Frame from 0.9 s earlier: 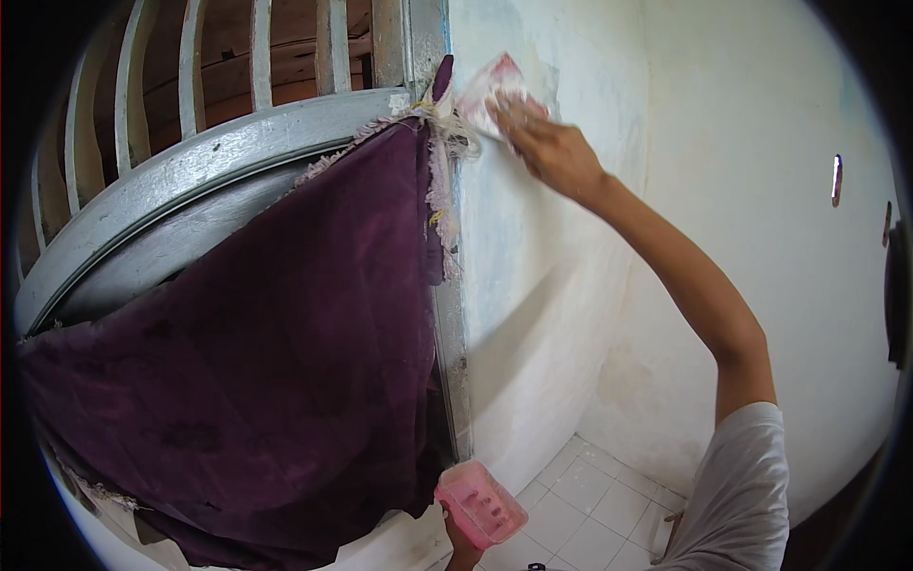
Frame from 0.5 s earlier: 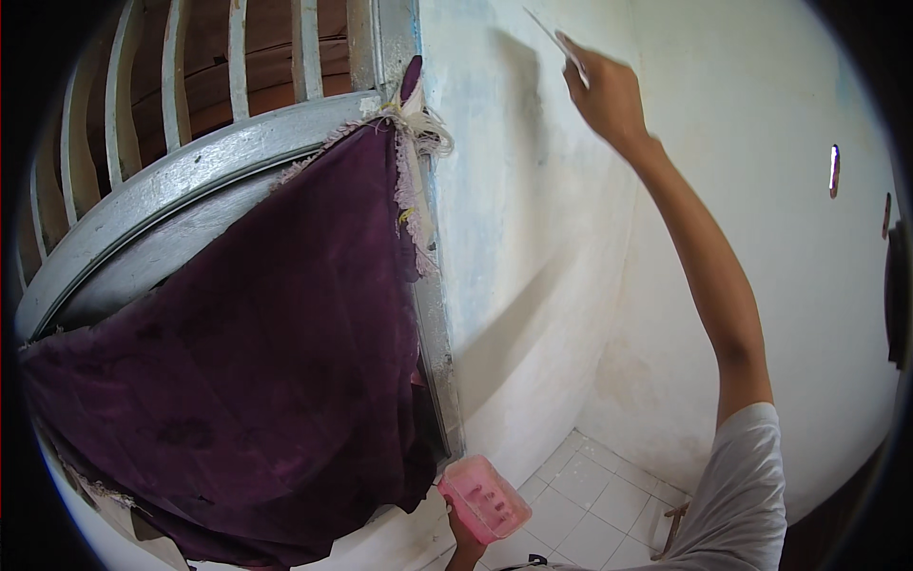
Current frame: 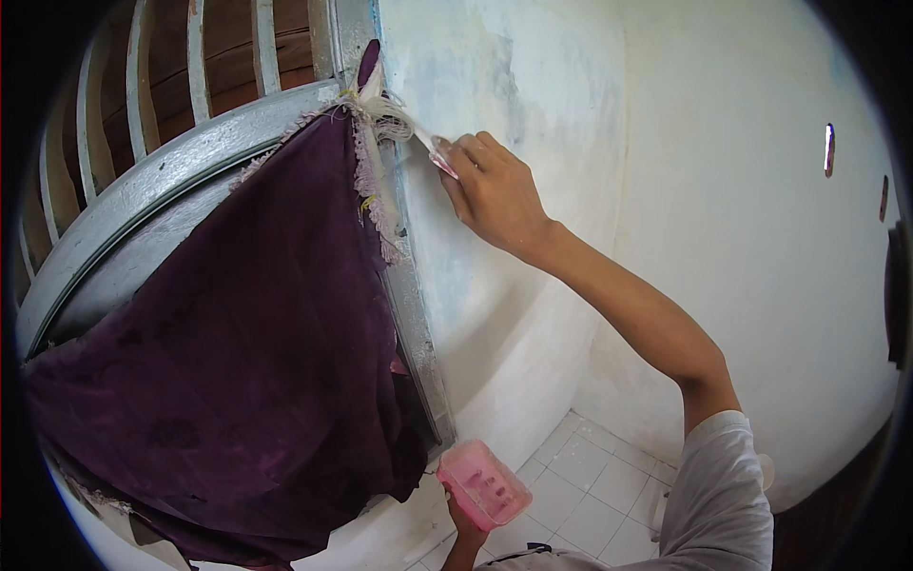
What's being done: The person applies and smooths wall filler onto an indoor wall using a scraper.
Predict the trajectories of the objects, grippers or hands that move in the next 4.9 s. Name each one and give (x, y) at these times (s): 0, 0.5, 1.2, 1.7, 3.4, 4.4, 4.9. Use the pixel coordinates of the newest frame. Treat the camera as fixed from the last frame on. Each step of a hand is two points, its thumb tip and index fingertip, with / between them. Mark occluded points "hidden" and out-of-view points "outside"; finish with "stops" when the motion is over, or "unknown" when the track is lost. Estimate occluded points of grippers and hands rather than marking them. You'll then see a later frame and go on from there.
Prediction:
red plastic scraper: (434, 150) (441, 34) (442, 9) (469, 24) (528, 234) (454, 91) (450, 93)
left hand: (444, 485)/(470, 468) (441, 488)/(466, 472) (428, 485)/(457, 466) (440, 480)/(468, 466) (438, 474)/(466, 460) (442, 465)/(477, 456) unknown
right hand: (449, 160)/(449, 147) (445, 63)/(458, 51) (466, 44)/(467, 22) (504, 74)/(476, 38) (555, 231)/(540, 219) (457, 83)/(475, 95) (455, 88)/(473, 97)

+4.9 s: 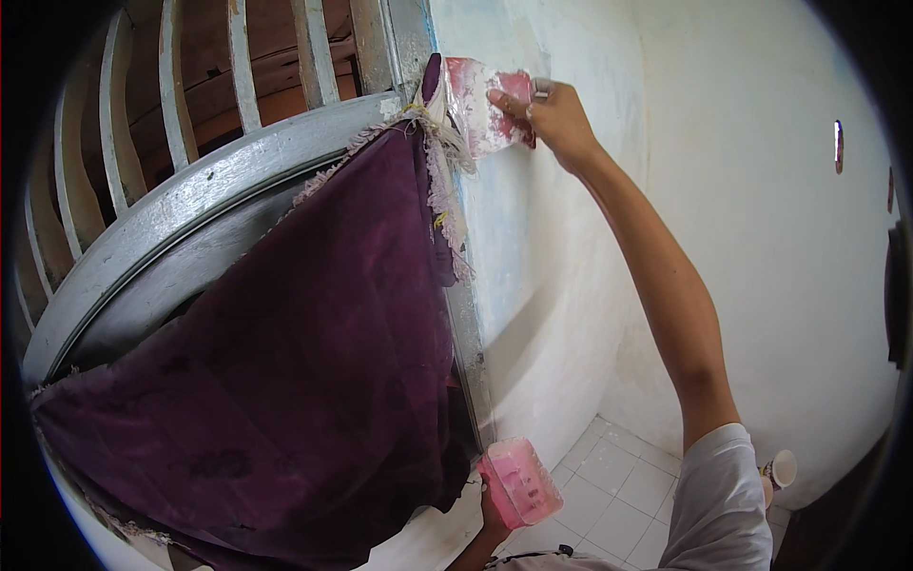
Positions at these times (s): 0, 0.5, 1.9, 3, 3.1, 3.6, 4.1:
red plastic scraper: (488, 106) (542, 32) outside (520, 108) (568, 39) (492, 225) (495, 89)
right hand: (494, 101)/(509, 110) (556, 64)/(551, 40) (555, 12)/(555, 10) (552, 114)/(542, 102) (580, 43)/(576, 42) (510, 253)/(493, 229) (527, 125)/(504, 95)

